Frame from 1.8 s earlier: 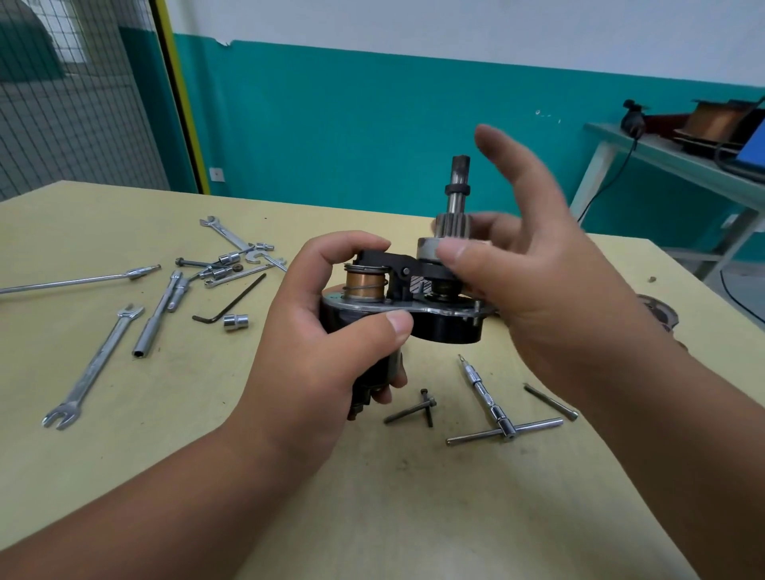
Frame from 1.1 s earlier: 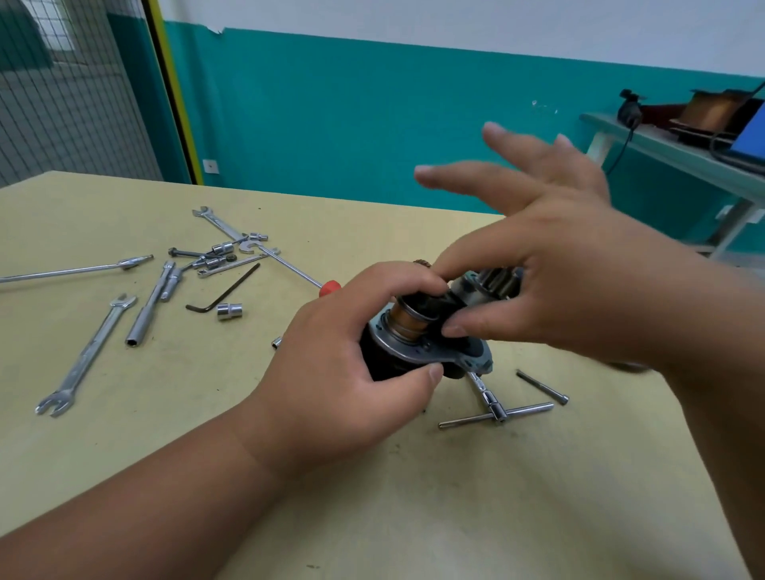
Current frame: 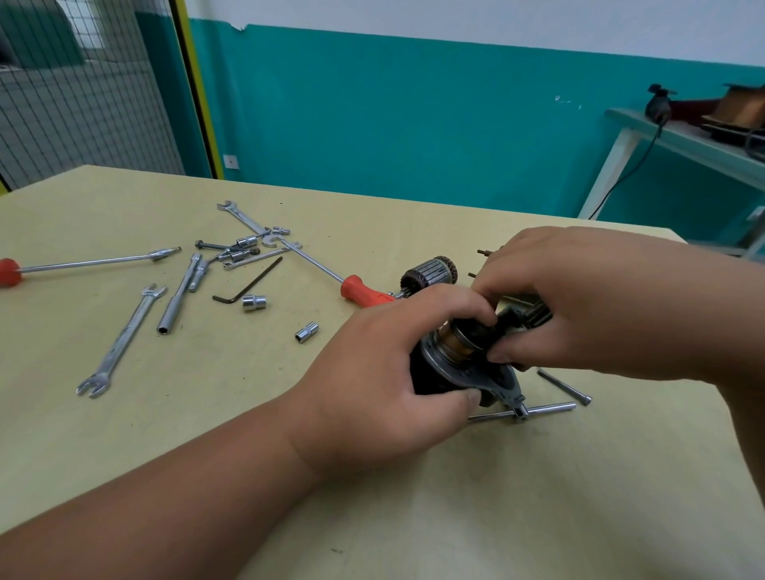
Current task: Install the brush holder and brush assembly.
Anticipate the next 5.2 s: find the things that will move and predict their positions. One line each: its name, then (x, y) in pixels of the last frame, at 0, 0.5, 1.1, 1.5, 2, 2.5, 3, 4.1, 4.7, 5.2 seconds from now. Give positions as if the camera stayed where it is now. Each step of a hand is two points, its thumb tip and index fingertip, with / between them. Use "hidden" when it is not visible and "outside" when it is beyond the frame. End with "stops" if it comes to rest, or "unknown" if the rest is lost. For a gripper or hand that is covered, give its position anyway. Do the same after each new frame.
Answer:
starter drive gear and solenoid assembly: (469, 356) (459, 335) (468, 349) (468, 351) (462, 335) (453, 294) (462, 289) (358, 233) (341, 235) (323, 242)
black cylindrical motor housing: hidden hidden hidden hidden (557, 273) (557, 273) (557, 273) (545, 265) (509, 294) (500, 304)
left hand: (465, 383)/(490, 315) (465, 364)/(479, 284) (475, 380)/(484, 308) (480, 379)/(490, 301) (471, 371)/(461, 271) (443, 328)/(431, 252) (454, 312)/(450, 295) (344, 234)/(384, 248) (340, 234)/(347, 241) (332, 237)/(323, 246)
right hand: (487, 357)/(462, 337) (484, 339)/(445, 312) (475, 345)/(444, 319) (477, 347)/(456, 326) (486, 309)/(458, 281) (513, 322)/(497, 282) (504, 325)/(498, 275) (538, 286)/(563, 219) (488, 334)/(496, 233) (477, 354)/(477, 246)

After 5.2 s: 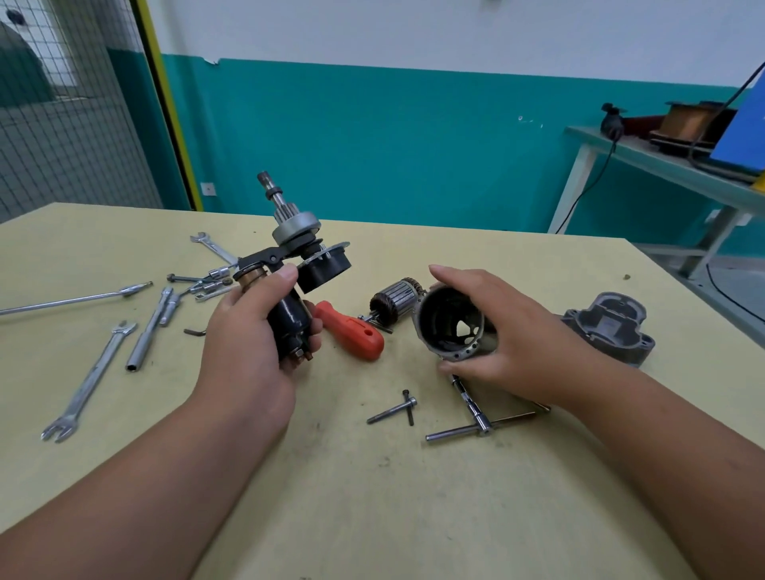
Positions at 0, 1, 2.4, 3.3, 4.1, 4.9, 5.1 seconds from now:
starter drive gear and solenoid assembly: (287, 273) (281, 278) (277, 275) (286, 277) (333, 299) (321, 286) (305, 267)
black cylindrical motor housing: (457, 323) (453, 335) (432, 349) (432, 349) (549, 375) (474, 382) (488, 368)
motor armature rotor: (396, 300) (396, 300) (389, 318) (404, 346) hidden (468, 385) (486, 364)
left hand: (294, 268)/(289, 276) (296, 273)/(278, 286) (296, 270)/(282, 289) (303, 277)/(284, 292) (351, 303)/(305, 278) (333, 288)/(295, 270) (308, 260)/(279, 251)
right hand: (441, 372)/(432, 270) (487, 299)/(463, 271) (378, 339)/(371, 303) (400, 371)/(387, 323) (571, 316)/(581, 335) (471, 432)/(483, 345) (487, 414)/(508, 330)

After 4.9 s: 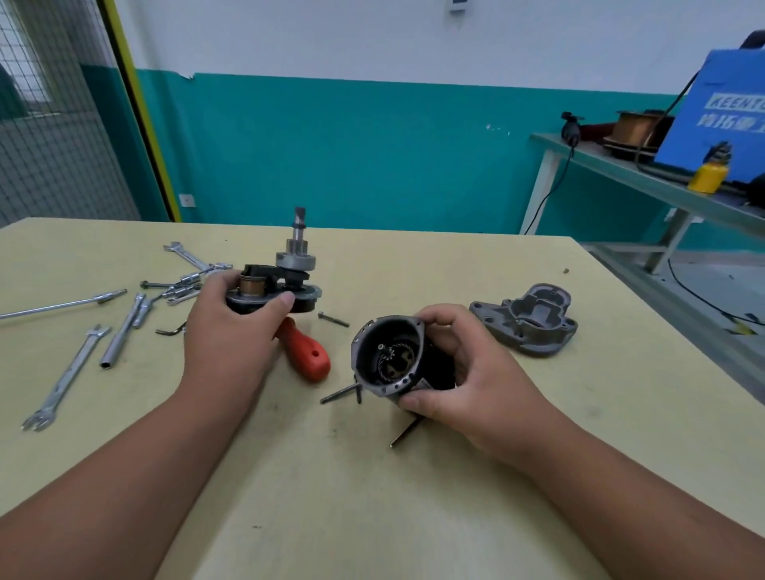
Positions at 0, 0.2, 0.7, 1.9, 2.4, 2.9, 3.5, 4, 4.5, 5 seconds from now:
starter drive gear and solenoid assembly: (277, 285) (259, 267) (285, 265) (347, 299) (353, 305) (351, 307) (365, 333) (371, 345) (371, 347) (368, 339)
black cylindrical motor housing: (402, 358) (412, 345) (446, 334) (403, 367) (403, 371) (400, 368) (395, 394) (397, 404) stops
motor armature rotor: (394, 360) (409, 341) hidden hidden hidden hidden hidden hidden hidden hidden
left hand: (288, 285)/(253, 270) (259, 260)/(235, 254) (261, 260)/(284, 259) (325, 308)/(330, 285) (345, 314)/(336, 288) (337, 311)/(338, 288) (354, 346)/(352, 302) (354, 368)/(362, 310) (359, 372)/(369, 315) (358, 372)/(347, 323)
right hand: (399, 400)/(408, 326) (413, 385)/(426, 312) (430, 325)/(425, 302) (367, 386)/(391, 311) (385, 387)/(394, 315) (380, 385)/(390, 318) (367, 409)/(391, 326) (377, 409)/(367, 347) (369, 406)/(359, 350) (369, 404)/(364, 337)

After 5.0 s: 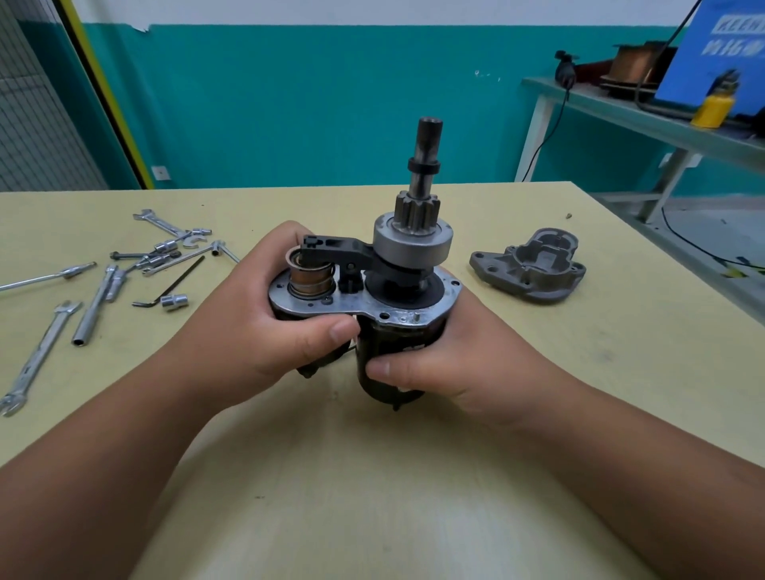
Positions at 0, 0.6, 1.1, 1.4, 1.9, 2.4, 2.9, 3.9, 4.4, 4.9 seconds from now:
starter drive gear and solenoid assembly: (366, 287) (369, 271) (363, 274) (358, 276) (373, 291) (377, 292) (385, 295) (377, 302) (382, 304) (377, 287)
black cylindrical motor housing: (398, 356) (405, 341) (398, 346) (393, 353) (401, 367) (400, 369) (404, 372) (405, 370) (404, 375) (401, 357)
T-handle socket wrench: (394, 392) (394, 392) (394, 392) (424, 394) (456, 342) (463, 337) stops
left hand: (357, 324)/(340, 272) (357, 300)/(363, 259) (347, 305)/(354, 272) (345, 308)/(347, 280) (357, 324)/(368, 274) (371, 329)/(370, 283) (373, 330)/(371, 280) (366, 337)/(370, 279) (369, 341)/(373, 284) (369, 314)/(373, 269)
right hand: (371, 362)/(361, 291) (371, 340)/(359, 274) (467, 250)/(423, 250) (422, 364)/(418, 353) (443, 297)/(439, 302) (395, 323)/(385, 261) (404, 323)/(393, 262) (384, 375)/(368, 304) (388, 381)/(363, 313) (377, 355)/(354, 291)

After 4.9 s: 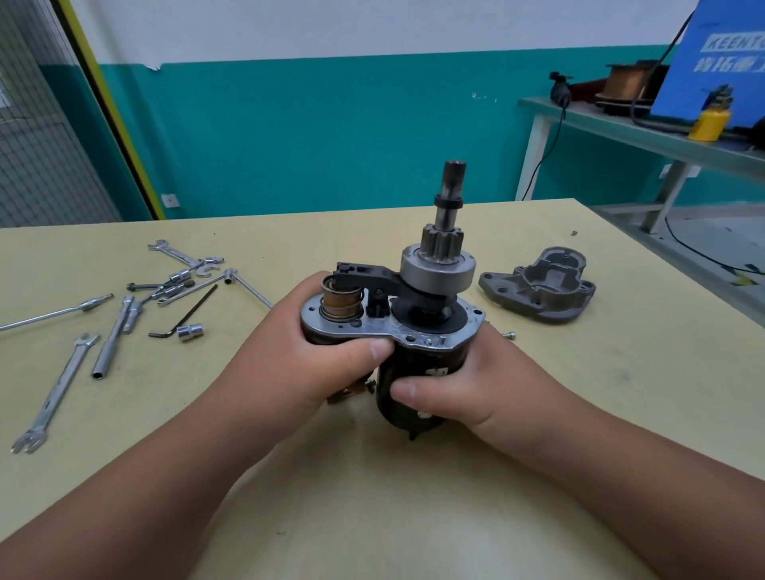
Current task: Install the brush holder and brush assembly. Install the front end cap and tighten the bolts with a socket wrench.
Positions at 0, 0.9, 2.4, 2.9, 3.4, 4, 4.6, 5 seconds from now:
starter drive gear and solenoid assembly: (392, 316) (388, 324) (385, 320) hidden hidden (361, 316) (371, 319) (368, 323)
gray cast metal front end cap: (543, 286) (543, 286) (607, 179) hidden hidden (414, 298) (414, 277) (389, 266)
left hand: (387, 345)/(389, 299) (375, 353)/(378, 296) (377, 357)/(378, 296) unknown
right hand: (393, 381)/(369, 318) (456, 366)/(414, 280) (579, 209)/(574, 198) unknown

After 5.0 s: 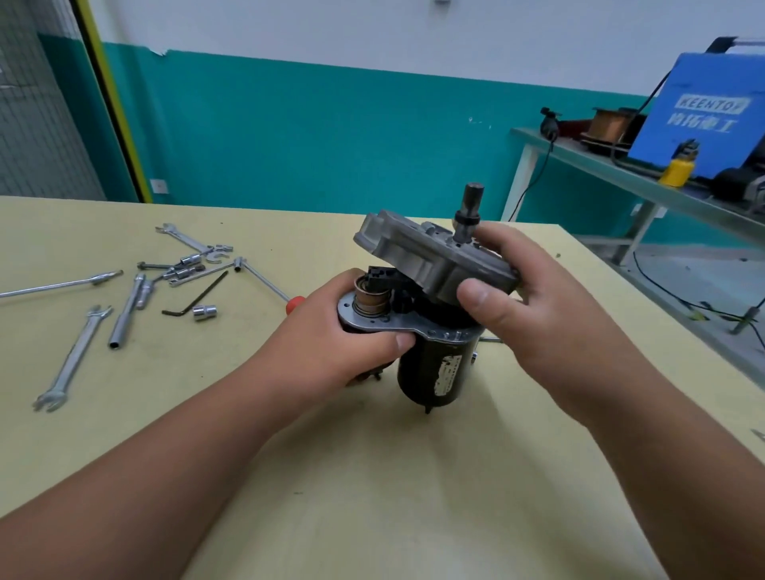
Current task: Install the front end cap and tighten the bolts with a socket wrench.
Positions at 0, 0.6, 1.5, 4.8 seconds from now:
starter drive gear and solenoid assembly: (392, 311) (403, 325) (385, 331) hidden
gray cast metal front end cap: (436, 257) (432, 277) (424, 280) hidden
left hand: (410, 339)/(401, 295) (422, 339)/(374, 260) (415, 322)/(382, 268) unknown
right hand: (464, 291)/(452, 227) (482, 262)/(463, 199) (416, 369)/(399, 300) unknown

